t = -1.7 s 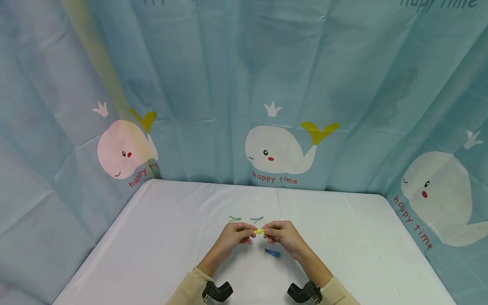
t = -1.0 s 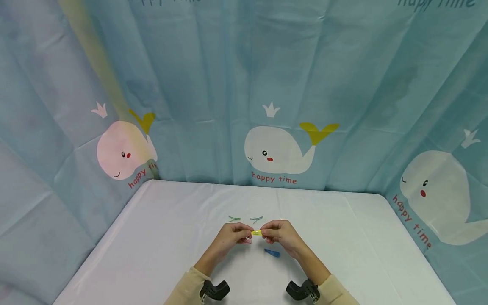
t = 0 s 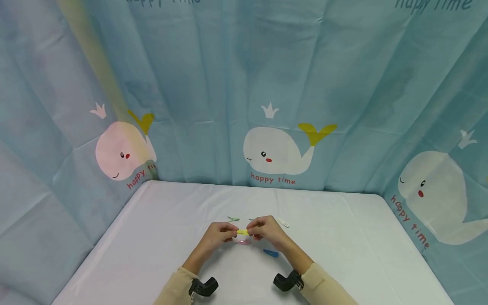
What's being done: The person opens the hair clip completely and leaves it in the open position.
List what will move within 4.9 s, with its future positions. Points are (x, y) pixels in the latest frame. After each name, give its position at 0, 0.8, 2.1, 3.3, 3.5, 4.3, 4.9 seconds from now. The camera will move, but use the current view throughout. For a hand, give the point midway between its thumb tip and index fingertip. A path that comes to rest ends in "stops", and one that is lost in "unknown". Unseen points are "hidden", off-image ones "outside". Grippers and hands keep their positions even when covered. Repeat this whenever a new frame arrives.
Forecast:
left hand: (233, 234) (222, 231) (230, 235) (232, 246) (233, 246) (237, 242) (241, 241)
right hand: (242, 233) (231, 232) (241, 234) (242, 246) (242, 245) (246, 241) (248, 240)

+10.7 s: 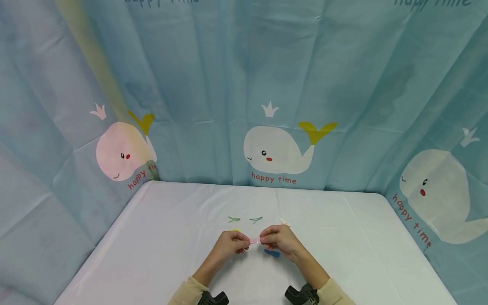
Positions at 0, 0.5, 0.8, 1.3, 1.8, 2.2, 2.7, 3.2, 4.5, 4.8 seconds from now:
left hand: (246, 245) (247, 239) (246, 236) (246, 236) (250, 226) (266, 222) (279, 224) (281, 218) (277, 225) (277, 227)
right hand: (255, 241) (256, 235) (256, 233) (256, 233) (273, 223) (285, 220) (286, 223) (287, 222) (285, 228) (285, 228)

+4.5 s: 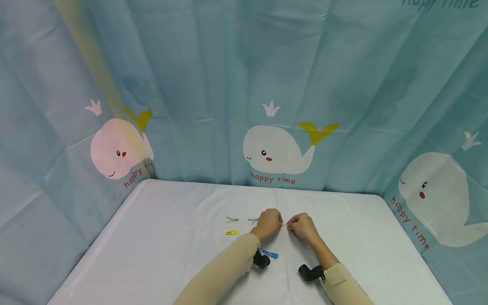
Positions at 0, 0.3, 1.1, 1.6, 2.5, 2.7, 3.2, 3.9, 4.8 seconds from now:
white hair clip: (284, 225) (285, 226) (284, 227) (279, 229) (277, 235) (276, 237) (274, 237) (272, 239) (270, 237)
left hand: (276, 226) (276, 228) (276, 230) (272, 232) (268, 237) (267, 239) (266, 238) (264, 241) (262, 238)
right hand: (284, 229) (285, 229) (284, 229) (279, 232) (278, 234) (275, 237) (274, 239) (271, 240) (268, 239)

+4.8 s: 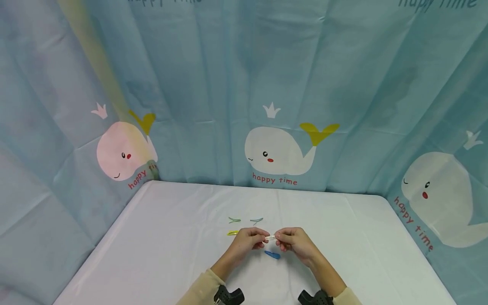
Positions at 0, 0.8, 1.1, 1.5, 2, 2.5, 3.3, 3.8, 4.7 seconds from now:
white hair clip: (271, 237) (271, 238) (271, 238) (272, 237) (273, 232) (278, 225) stops
left hand: (263, 238) (262, 240) (263, 240) (262, 238) (265, 234) (270, 226) (271, 224) (270, 226) (266, 229)
right hand: (269, 239) (270, 242) (271, 241) (272, 239) (274, 234) (279, 225) (282, 220) (281, 222) (282, 225)

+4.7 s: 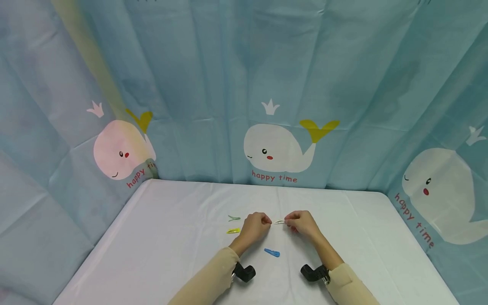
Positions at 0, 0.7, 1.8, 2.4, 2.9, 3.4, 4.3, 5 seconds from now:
blue hair clip: (272, 252) (272, 252) (271, 253) (273, 255) (273, 251) (273, 249) (271, 242) (270, 241)
left hand: (266, 227) (260, 244) (261, 254) (264, 253) (262, 251) (263, 252) (262, 245) (262, 241)
right hand: (281, 223) (275, 241) (272, 259) (273, 261) (274, 260) (274, 253) (270, 244) (270, 246)

